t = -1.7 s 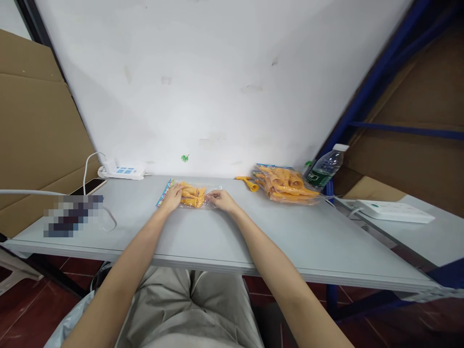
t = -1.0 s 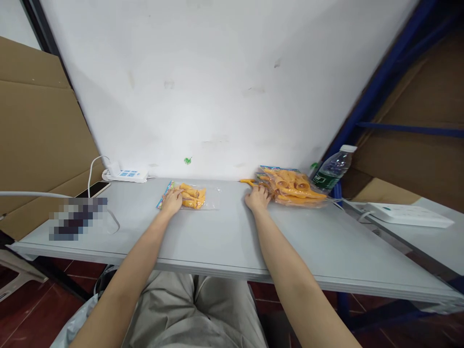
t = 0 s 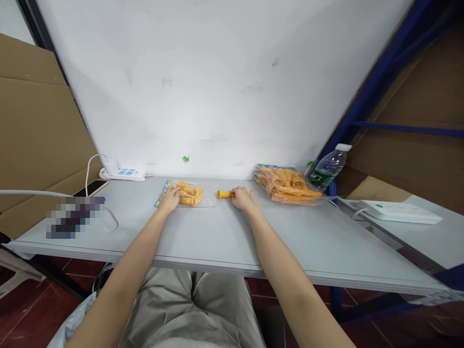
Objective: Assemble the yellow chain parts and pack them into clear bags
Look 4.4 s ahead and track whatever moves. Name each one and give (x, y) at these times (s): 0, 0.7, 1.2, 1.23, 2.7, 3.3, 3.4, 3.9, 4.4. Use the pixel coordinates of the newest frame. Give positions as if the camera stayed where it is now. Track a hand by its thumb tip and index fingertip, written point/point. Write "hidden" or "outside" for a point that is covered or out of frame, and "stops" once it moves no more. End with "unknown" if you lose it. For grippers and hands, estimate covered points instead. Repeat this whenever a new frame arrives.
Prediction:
clear plastic bag with colorful header: (186, 195) (191, 197) (191, 196) (191, 196) (196, 197) (191, 197) (194, 201) (203, 210) (198, 217)
yellow plastic chain part: (228, 194) (210, 195) (206, 194) (205, 194) hidden hidden hidden hidden hidden
right hand: (235, 196)/(229, 194) (215, 198)/(210, 196) (213, 199)/(207, 196) (212, 200)/(207, 197) (208, 198)/(213, 195) (208, 197)/(211, 199) (214, 194)/(215, 195) (219, 188)/(223, 189) (211, 196)/(213, 194)

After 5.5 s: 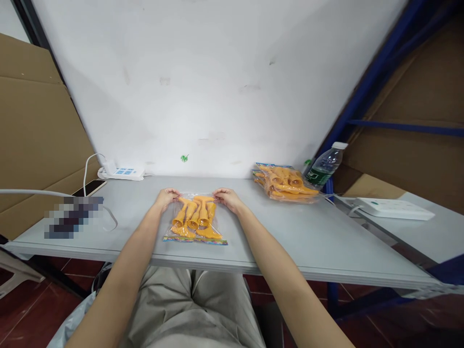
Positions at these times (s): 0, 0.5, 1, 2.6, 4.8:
clear plastic bag with colorful header: (195, 217) (195, 216) (195, 221) (286, 171) (288, 173)
right hand: (214, 195)/(214, 194) (215, 197)/(215, 200) (202, 200)/(206, 201) (293, 174)/(312, 165) (227, 198)/(222, 194)

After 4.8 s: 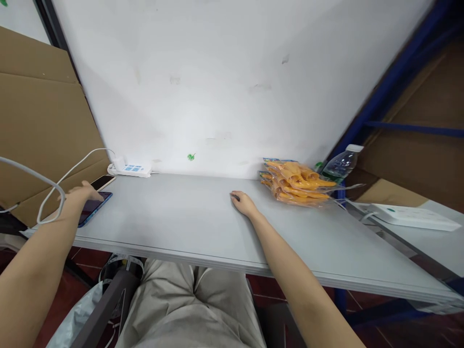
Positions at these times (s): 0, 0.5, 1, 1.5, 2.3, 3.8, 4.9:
clear plastic bag with colorful header: (297, 175) (297, 175) (297, 175) (297, 175) (297, 175) (285, 170) (216, 192)
right hand: (232, 198)/(228, 195) (232, 198)/(228, 195) (232, 198)/(228, 195) (232, 198)/(228, 195) (235, 194)/(231, 193) (273, 164)/(261, 169) (241, 210)/(226, 193)

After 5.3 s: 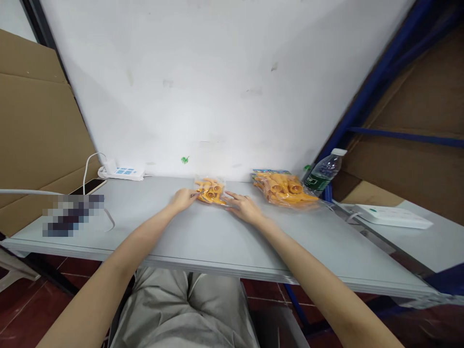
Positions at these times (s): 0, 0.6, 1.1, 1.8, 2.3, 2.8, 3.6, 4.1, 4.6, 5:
clear plastic bag with colorful header: (211, 191) (213, 173) (209, 151) (162, 160) (142, 154) (123, 171) (123, 172) (122, 174) (124, 182) (124, 182)
clear plastic bag with colorful header: (282, 184) (282, 184) (282, 184) (282, 184) (282, 184) (282, 184) (282, 184) (284, 183) (286, 175) (210, 174)
left hand: (199, 195)/(199, 199) (206, 163)/(205, 165) (179, 136)/(189, 135) (146, 167)/(147, 155) (144, 182)/(155, 171) (134, 189)/(133, 185) (140, 189)/(138, 183) (140, 189)/(140, 182) (143, 190)/(148, 179) (178, 190)/(178, 169)
right hand: (230, 207)/(221, 199) (230, 164)/(229, 166) (230, 142)/(224, 138) (182, 188)/(170, 183) (182, 188)/(168, 177) (211, 199)/(203, 195) (276, 183)/(265, 181) (286, 187)/(267, 182) (269, 160)/(257, 168) (225, 157)/(219, 167)

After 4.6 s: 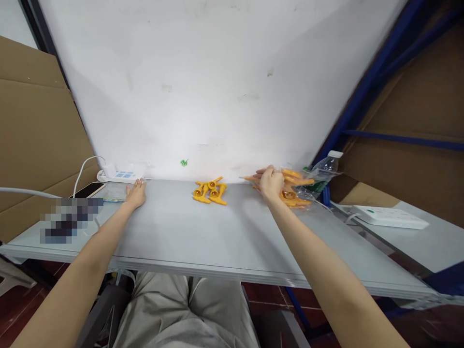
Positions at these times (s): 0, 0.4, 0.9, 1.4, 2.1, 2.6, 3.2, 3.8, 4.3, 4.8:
clear plastic bag with colorful header: (284, 178) (209, 177) (187, 181) (200, 185) (198, 181) (201, 168) (182, 158) (132, 176) (128, 182) (126, 181)
left hand: (143, 193)/(147, 182) (177, 192)/(177, 172) (166, 189)/(175, 176) (183, 191)/(188, 182) (185, 182)/(188, 177) (192, 167)/(193, 164) (165, 144)/(170, 145) (121, 171)/(120, 170) (136, 192)/(136, 187) (139, 192)/(135, 186)
right hand: (267, 163)/(255, 171) (224, 160)/(218, 170) (205, 172)/(199, 178) (205, 188)/(196, 182) (213, 172)/(208, 174) (214, 151)/(210, 155) (200, 146)/(193, 144) (198, 190)/(193, 183) (196, 200)/(195, 186) (225, 181)/(223, 181)

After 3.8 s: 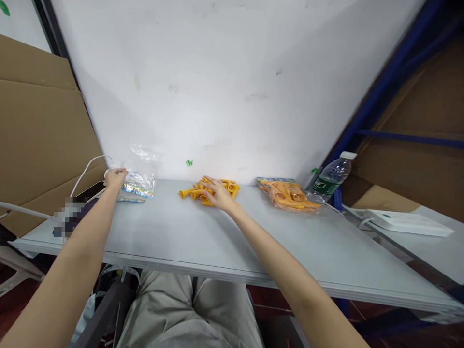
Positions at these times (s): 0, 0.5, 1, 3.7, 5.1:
clear plastic bag with colorful header: (138, 176) (135, 181) (133, 180) (130, 184) (130, 184)
clear plastic bag with colorful header: (288, 191) (288, 191) (288, 191) (216, 177) (219, 170)
left hand: (128, 171)/(127, 169) (142, 192)/(141, 187) (144, 191)/(140, 186) (200, 175)/(194, 167) (203, 158)/(199, 160)
right hand: (204, 190)/(198, 184) (201, 200)/(200, 186) (231, 182)/(229, 182) (230, 170)/(224, 176) (234, 162)/(236, 155)

